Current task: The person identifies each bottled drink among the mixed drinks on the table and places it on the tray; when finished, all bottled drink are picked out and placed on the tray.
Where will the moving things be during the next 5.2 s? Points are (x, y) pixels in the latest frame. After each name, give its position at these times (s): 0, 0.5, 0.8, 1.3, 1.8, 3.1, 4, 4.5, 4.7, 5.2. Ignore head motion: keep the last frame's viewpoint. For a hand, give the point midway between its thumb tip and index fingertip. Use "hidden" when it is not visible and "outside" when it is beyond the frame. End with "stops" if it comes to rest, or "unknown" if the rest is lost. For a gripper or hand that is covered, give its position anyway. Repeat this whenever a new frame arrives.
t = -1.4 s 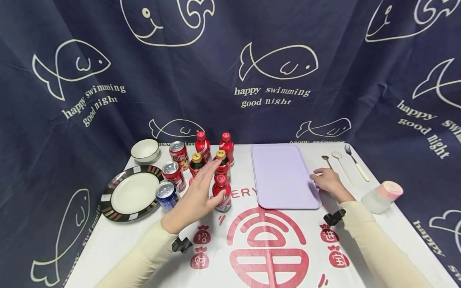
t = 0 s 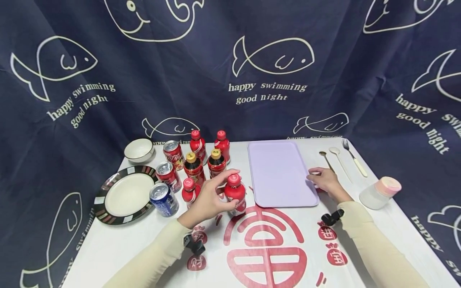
red bottle with red cap: (236, 194) (260, 183) (269, 166) (276, 147) (284, 144) (286, 141) stops
left hand: (242, 187) (268, 176) (278, 157) (286, 138) (295, 136) (281, 130) (239, 180) (189, 182) (191, 185) (198, 190)

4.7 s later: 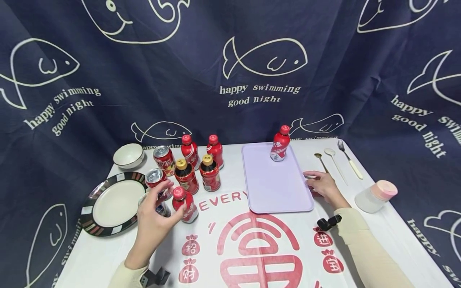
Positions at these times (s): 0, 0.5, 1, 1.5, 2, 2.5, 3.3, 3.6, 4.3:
red bottle with red cap: (184, 205) (184, 205) (185, 205) (204, 196) (241, 181) (254, 161) (258, 148) stops
left hand: (181, 195) (189, 199) (190, 197) (206, 188) (247, 175) (262, 152) (268, 139) (267, 138) (266, 133)

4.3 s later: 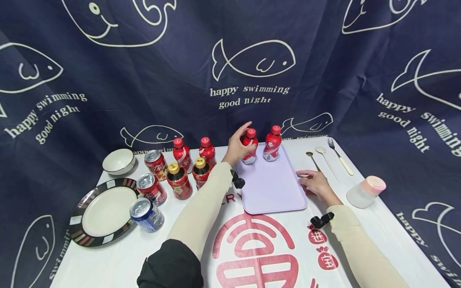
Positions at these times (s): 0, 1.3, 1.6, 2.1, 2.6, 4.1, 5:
dark tea bottle with yellow cap: (201, 172) (201, 172) (201, 172) (200, 177) (202, 176) (240, 173) (266, 166)
left hand: (258, 133) (212, 153) (207, 160) (208, 163) (208, 165) (250, 164) (278, 159)

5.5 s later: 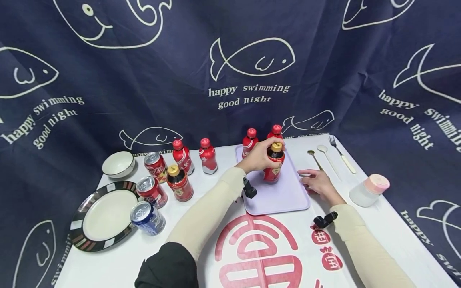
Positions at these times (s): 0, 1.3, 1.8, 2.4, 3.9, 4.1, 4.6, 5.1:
dark tea bottle with yellow cap: (179, 183) (179, 183) (179, 183) (179, 183) (179, 181) (179, 181) (186, 180) (209, 170)
left hand: (288, 155) (286, 150) (264, 146) (220, 158) (181, 172) (182, 173) (188, 172) (213, 160)

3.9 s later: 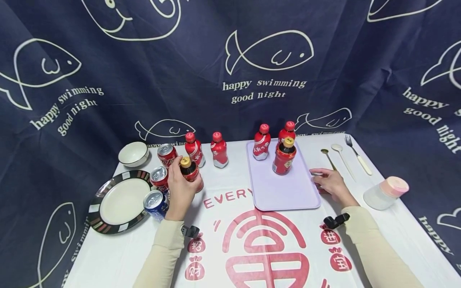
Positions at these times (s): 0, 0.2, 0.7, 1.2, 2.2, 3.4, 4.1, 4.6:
dark tea bottle with yellow cap: (191, 174) (191, 173) (197, 173) (220, 164) (257, 159) (264, 160) stops
left hand: (193, 165) (194, 166) (200, 165) (224, 154) (264, 150) (273, 152) (272, 151) (263, 137)

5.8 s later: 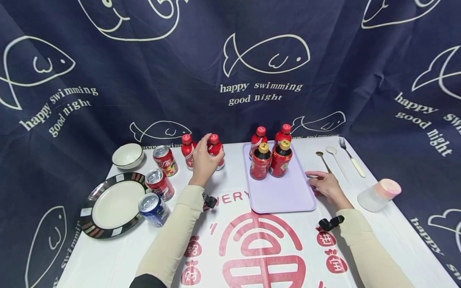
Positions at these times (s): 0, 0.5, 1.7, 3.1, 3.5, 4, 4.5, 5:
red bottle with red cap: (215, 151) (216, 151) (227, 155) (284, 175) (287, 177) stops
left hand: (220, 141) (221, 142) (233, 144) (294, 171) (298, 173) stops

